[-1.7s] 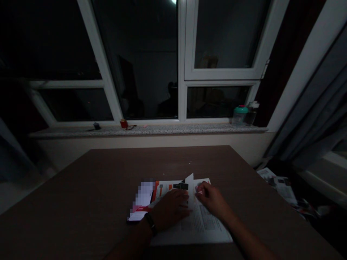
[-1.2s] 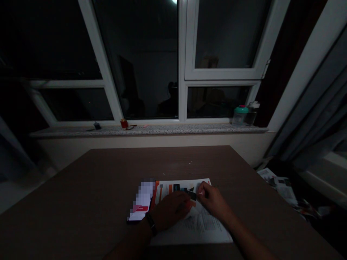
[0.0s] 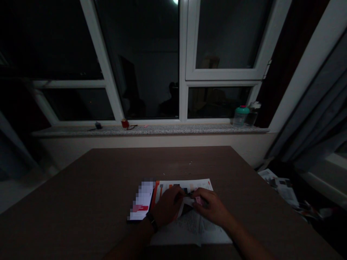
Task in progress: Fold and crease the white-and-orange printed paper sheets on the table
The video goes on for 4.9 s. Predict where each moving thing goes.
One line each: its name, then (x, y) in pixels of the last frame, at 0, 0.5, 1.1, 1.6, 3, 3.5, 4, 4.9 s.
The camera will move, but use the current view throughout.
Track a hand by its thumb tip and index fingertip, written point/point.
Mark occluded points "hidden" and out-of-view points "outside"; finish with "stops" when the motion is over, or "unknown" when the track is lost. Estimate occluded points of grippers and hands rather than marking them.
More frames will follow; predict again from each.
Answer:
small pink paper cutter: (198, 200) (195, 199) (192, 197) (192, 195) (193, 200) (201, 191) (202, 190) (206, 186)
left hand: (180, 199)/(183, 198) (175, 193)/(177, 194) (181, 193)/(183, 193) (179, 197)/(183, 193) (181, 208)/(185, 193) (177, 202)/(178, 194) (177, 202)/(180, 192) (184, 213)/(187, 196)
right hand: (196, 204)/(192, 200) (195, 208)/(189, 197) (194, 209)/(186, 192) (194, 208)/(186, 190) (195, 207)/(188, 196) (201, 196)/(197, 185) (201, 195)/(198, 185) (205, 192)/(202, 179)

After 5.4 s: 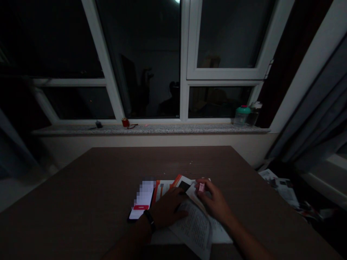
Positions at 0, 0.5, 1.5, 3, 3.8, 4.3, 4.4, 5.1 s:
white-and-orange printed paper sheet: (192, 213) (193, 211) (189, 199) (187, 194) stops
left hand: (187, 217)/(191, 199) (184, 215)/(190, 192) (182, 212)/(188, 196) (183, 212)/(188, 191) (184, 212)/(187, 192) (186, 214)/(187, 195) stops
right hand: (200, 192)/(197, 183) (201, 199)/(194, 187) (196, 199)/(188, 194) (193, 198)/(187, 190) (193, 200)/(186, 193) (189, 210)/(185, 201) (190, 210)/(185, 201) (190, 204)/(186, 203)

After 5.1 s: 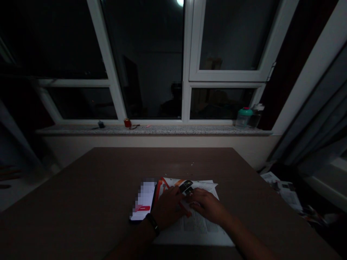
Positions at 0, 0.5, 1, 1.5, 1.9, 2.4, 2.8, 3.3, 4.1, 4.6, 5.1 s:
left hand: (188, 214)/(190, 198) (186, 212)/(185, 204) (186, 210)/(185, 205) (183, 209)/(185, 203) (180, 207)/(185, 203) (180, 202)/(182, 202) (180, 200)/(183, 203) (180, 203)/(182, 202) (180, 204)/(182, 202) (180, 205)/(183, 201) (182, 208)/(183, 200)
right hand: (192, 206)/(187, 205) (195, 197)/(188, 195) (195, 199)/(189, 198) (192, 211)/(186, 201) (191, 210)/(187, 207) (191, 211)/(188, 209) (191, 211)/(189, 211) (190, 214)/(189, 210) stops

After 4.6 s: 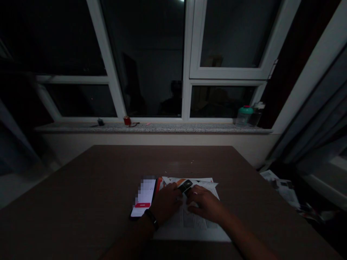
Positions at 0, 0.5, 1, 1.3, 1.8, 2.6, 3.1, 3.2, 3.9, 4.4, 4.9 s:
left hand: (180, 202)/(182, 198) (182, 205)/(183, 197) (179, 200)/(181, 193) (177, 198)/(178, 191) (186, 207)/(186, 191) (187, 211)/(189, 193) (187, 210)/(188, 195) (187, 210)/(188, 195) (188, 211)/(191, 196) (187, 209)/(192, 196) (185, 208)/(192, 195)
right hand: (190, 211)/(188, 207) (190, 211)/(188, 206) (190, 211)/(188, 206) (190, 211)/(188, 206) (189, 208)/(188, 206) (193, 202)/(188, 201) (194, 200)/(187, 195) (194, 199)/(186, 194) (191, 200)/(185, 192) (192, 200)/(186, 192) (191, 205)/(186, 193)

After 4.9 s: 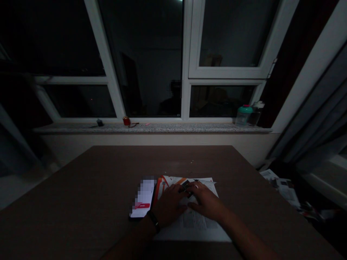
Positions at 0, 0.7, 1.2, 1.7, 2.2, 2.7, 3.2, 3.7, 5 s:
left hand: (185, 208)/(192, 195) (183, 206)/(189, 198) (179, 204)/(184, 201) (181, 209)/(183, 210) (183, 213)/(186, 208) (188, 215)/(188, 203) (189, 215)/(188, 203) (186, 209)/(188, 201) (186, 224)/(190, 193)
right hand: (191, 205)/(186, 193) (190, 206)/(190, 199) (190, 205)/(190, 202) (189, 213)/(190, 210) (190, 212)/(189, 208) (190, 214)/(188, 205) (189, 214)/(188, 205) (189, 213)/(188, 204) (191, 202)/(188, 197)

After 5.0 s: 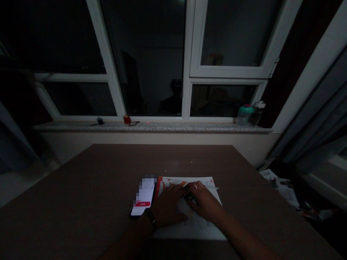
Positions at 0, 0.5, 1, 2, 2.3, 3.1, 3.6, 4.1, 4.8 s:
left hand: (186, 223)/(190, 192) (185, 221)/(191, 192) (185, 222)/(190, 192) (185, 221)/(191, 191) (186, 221)/(191, 189) (185, 220)/(191, 190) (185, 220)/(190, 192) (185, 210)/(190, 192) (179, 203)/(188, 193)
right hand: (191, 201)/(188, 196) (191, 200)/(187, 195) (195, 197)/(192, 192) (196, 195)/(188, 192) (195, 197)/(186, 191) (193, 194)/(182, 185) (190, 196)/(180, 183) (201, 192)/(194, 184) (199, 193)/(195, 190)

